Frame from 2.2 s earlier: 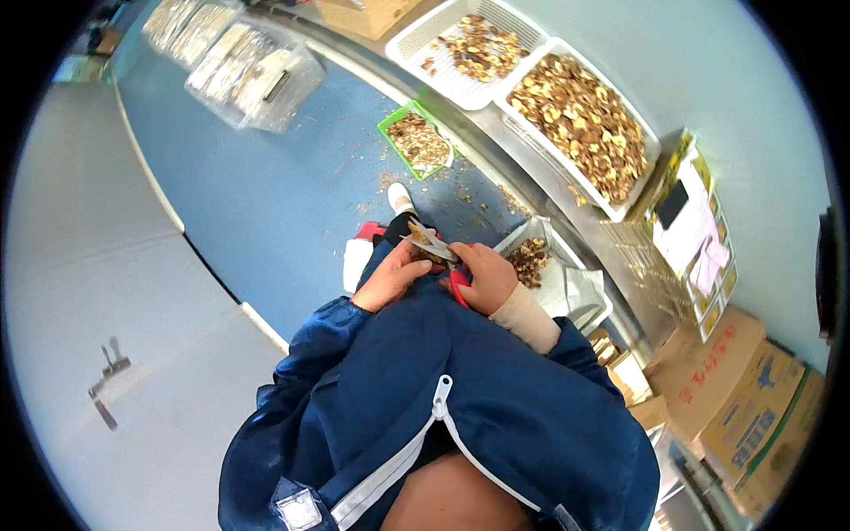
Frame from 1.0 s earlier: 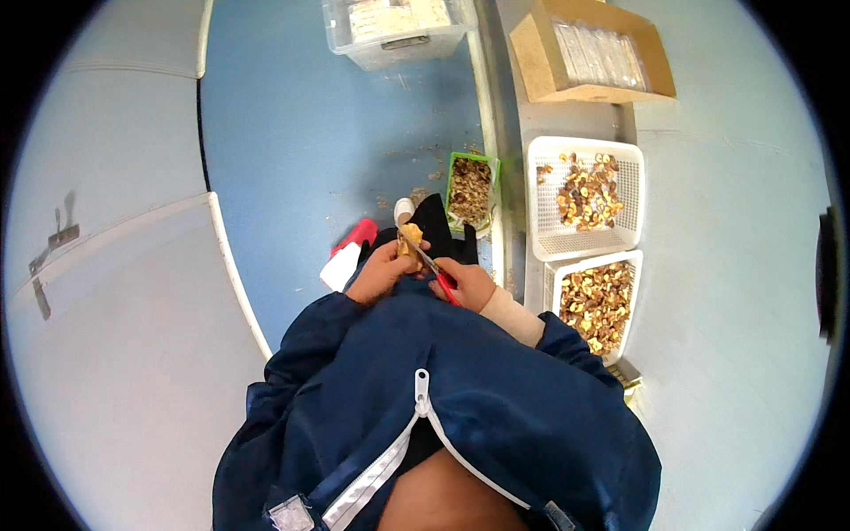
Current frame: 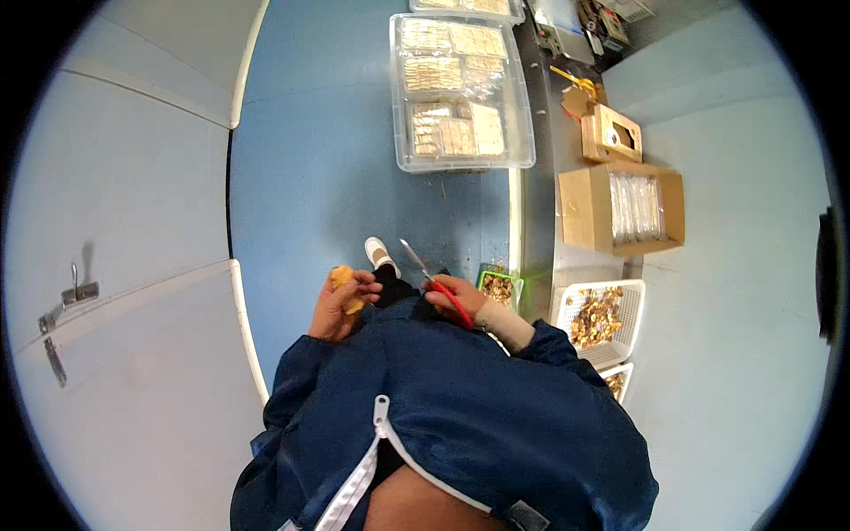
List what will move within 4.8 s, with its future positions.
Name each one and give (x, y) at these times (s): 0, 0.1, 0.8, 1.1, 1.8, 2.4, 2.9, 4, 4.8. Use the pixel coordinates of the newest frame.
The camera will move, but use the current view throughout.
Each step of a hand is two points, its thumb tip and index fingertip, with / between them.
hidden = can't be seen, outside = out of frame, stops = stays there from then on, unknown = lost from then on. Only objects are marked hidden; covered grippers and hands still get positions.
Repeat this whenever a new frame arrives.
red-handled scissors: (436, 284) (404, 259) (308, 3) outside outside outside hidden hidden hidden
dried brown root slice: (345, 287) (306, 260) (225, 32) (208, 21) outside hidden hidden hidden hidden
left hand: (353, 279)/(361, 275) (315, 251)/(324, 246) (229, 18)/(227, 24) (207, 14)/(206, 16) outside unknown
right hand: (429, 296)/(423, 290) (395, 272)/(391, 263) (298, 4)/(305, 7) outside outside outside unknown

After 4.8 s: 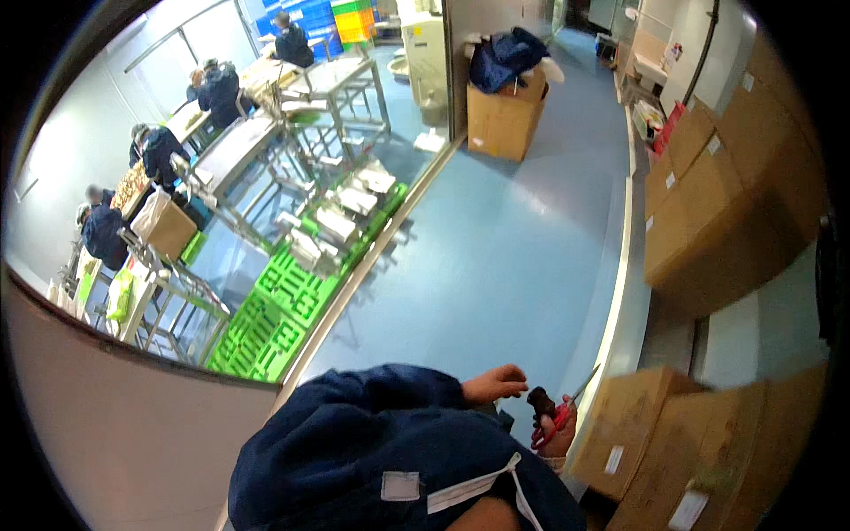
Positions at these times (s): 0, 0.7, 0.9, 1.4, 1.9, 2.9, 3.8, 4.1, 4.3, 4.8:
red-handled scissors: (558, 414) (625, 210) (635, 203) (621, 133) (626, 114) (602, 84) (606, 86) (600, 97) (591, 105) (591, 101)
dried brown root slice: (542, 404) (611, 207) (622, 197) (612, 129) (619, 112) (597, 85) (601, 85) (595, 95) stops
pink plastic stool: hidden hidden (532, 104) (532, 104) (532, 104) (527, 104) (544, 94) (553, 90) (571, 91) (619, 122)
left hand: (524, 387)/(526, 382) (536, 161)/(536, 165) (581, 132)/(582, 137) (559, 101)/(558, 104) (586, 81)/(587, 84) (533, 98)/(530, 99) (550, 87)/(545, 89) (557, 80)/(561, 81) (573, 79)/(575, 80) (623, 113)/(625, 116)
right hand: (545, 418)/(565, 398) (618, 210)/(623, 206) (627, 200)/(634, 198) (617, 131)/(620, 131) (621, 111)/(626, 114) (599, 83)/(601, 86) (603, 85)/(608, 88) (598, 94)/(601, 100) (592, 103)/(592, 107) (593, 99)/(590, 103)

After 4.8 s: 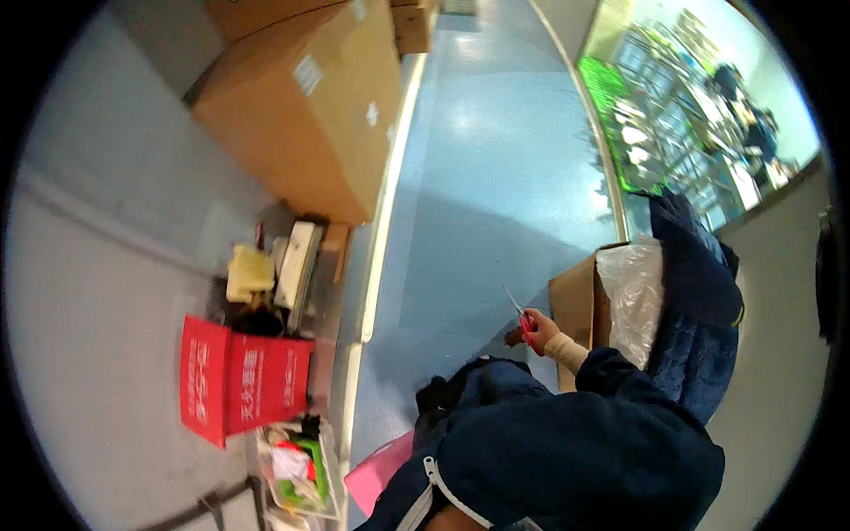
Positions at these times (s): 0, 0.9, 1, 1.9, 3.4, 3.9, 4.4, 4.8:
red-handled scissors: (523, 320) (564, 173) (565, 159) (574, 62) (553, 19) (542, 8) outside outside
dried brown root slice: (514, 337) (552, 176) (555, 160) (569, 62) (549, 20) (538, 8) outside outside
pink plastic stool: (381, 475) (374, 234) (383, 209) (460, 91) (461, 23) outside outside outside
left hand: (383, 468)/(372, 474) (410, 214)/(394, 221) (418, 194)/(403, 199) (487, 80)/(478, 81) (472, 12)/(471, 13) outside outside outside
right hand: (521, 330)/(523, 314) (559, 174)/(565, 171) (560, 161)/(568, 156) (573, 60)/(575, 62) (549, 18)/(554, 21) (537, 7)/(542, 9) outside outside

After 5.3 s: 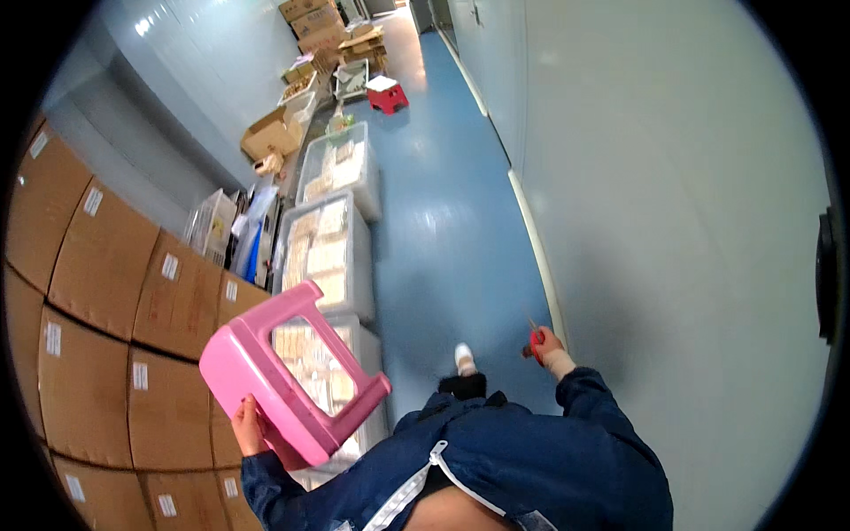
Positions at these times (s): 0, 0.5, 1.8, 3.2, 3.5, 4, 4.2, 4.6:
red-handled scissors: (535, 339) (559, 280) (480, 91) (435, 34) (443, 32) (430, 23) (422, 19) (410, 12)
dried brown root slice: (527, 350) (553, 291) (477, 95) hidden hidden (428, 24) (420, 20) (408, 14)
pink plastic stool: (292, 376) (329, 176) (384, 30) (393, 5) (390, 3) (383, 5) (378, 8) (374, 5)
left hand: (246, 395)/(256, 410) (295, 184)/(296, 191) (372, 29)/(372, 32) (389, 6)/(390, 7) (388, 4)/(388, 5) (378, 6)/(379, 6) (373, 8)/(374, 9) (369, 5)/(370, 6)
right hand: (525, 347)/(538, 331) (549, 289)/(564, 280) (476, 90)/(480, 92) (432, 34)/(435, 34) (439, 33)/(444, 32) (428, 23)/(432, 23) (420, 19)/(423, 19) (408, 13)/(411, 13)

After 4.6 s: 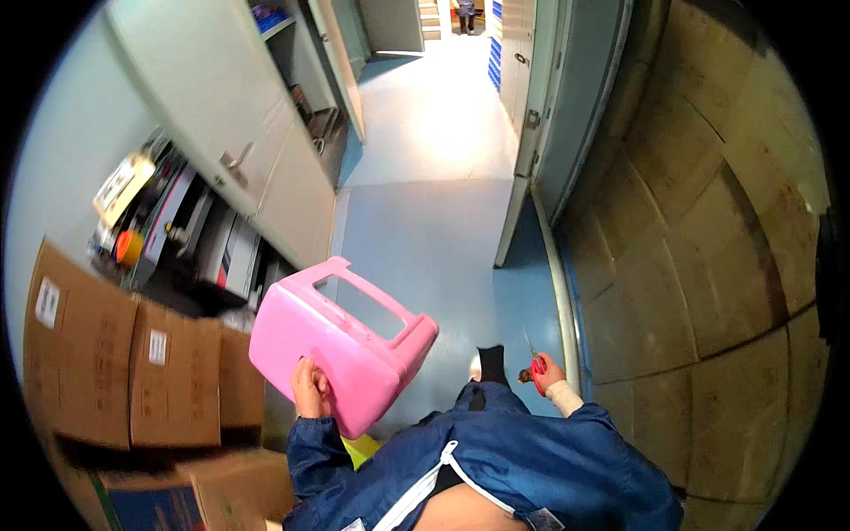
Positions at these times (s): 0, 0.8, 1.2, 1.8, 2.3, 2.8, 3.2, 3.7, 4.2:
red-handled scissors: (537, 362) (448, 82) (497, 44) outside outside outside outside (481, 8) (476, 7)
dried brown root slice: (526, 376) (436, 90) (490, 49) hidden hidden hidden hidden (480, 9) (475, 7)
pink plastic stool: (340, 345) (339, 117) (373, 78) (382, 63) (422, 43) (453, 31) (457, 25) (462, 18) (448, 14)
left hand: (307, 359)/(312, 370) (322, 123)/(323, 127) (356, 76)/(356, 79) (373, 60)/(373, 61) (416, 42)/(415, 43) (448, 30)/(447, 31) (454, 24)/(453, 25) (457, 17)/(458, 18) (444, 13)/(444, 13)
right hand: (529, 369)/(538, 355) (444, 89)/(449, 79) (494, 48)/(499, 40) outside outside outside outside (482, 10)/(482, 6) (477, 9)/(478, 6)

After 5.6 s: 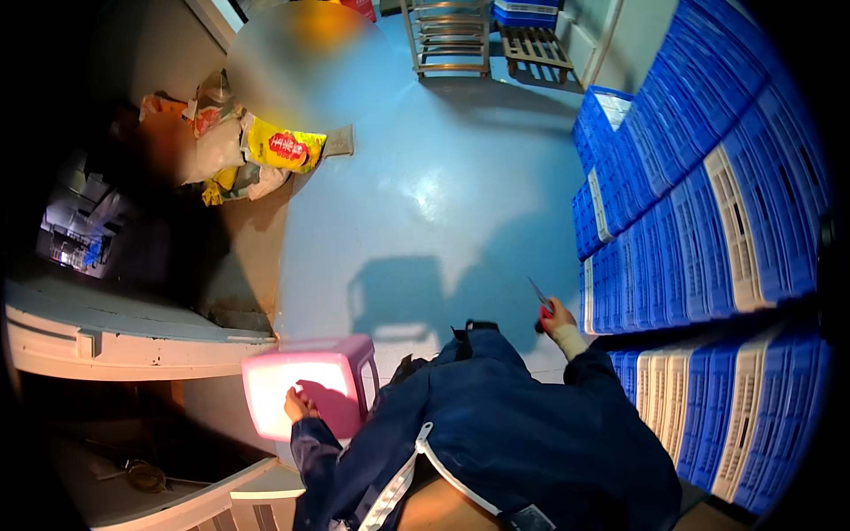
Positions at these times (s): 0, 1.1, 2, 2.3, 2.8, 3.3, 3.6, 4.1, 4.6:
red-handled scissors: (546, 305) (478, 121) (419, 39) (406, 42) (377, 38) (351, 33) (358, 28) (352, 32) (297, 38)
dried brown root slice: (541, 327) (472, 131) (416, 46) (399, 42) (374, 37) (352, 34) (359, 29) (353, 32) (295, 39)
pink plastic stool: (309, 388) (308, 70) (315, 2) (297, 9) (270, 31) (257, 76) (257, 87) (253, 81) (250, 70)
left hand: (286, 388)/(294, 395) (296, 96)/(296, 99) (316, 25)/(316, 26) (303, 30)/(303, 31) (273, 49)/(274, 51) (254, 93)/(256, 98) (257, 104)/(259, 108) (254, 97)/(253, 103) (293, 37)/(291, 41)
right hand: (537, 315)/(543, 304) (472, 122)/(479, 121) (416, 42)/(419, 40) (404, 43)/(406, 42) (374, 39)/(377, 39) (349, 34)/(354, 34) (356, 31)/(359, 31) (350, 33)/(353, 33) (299, 38)/(292, 43)

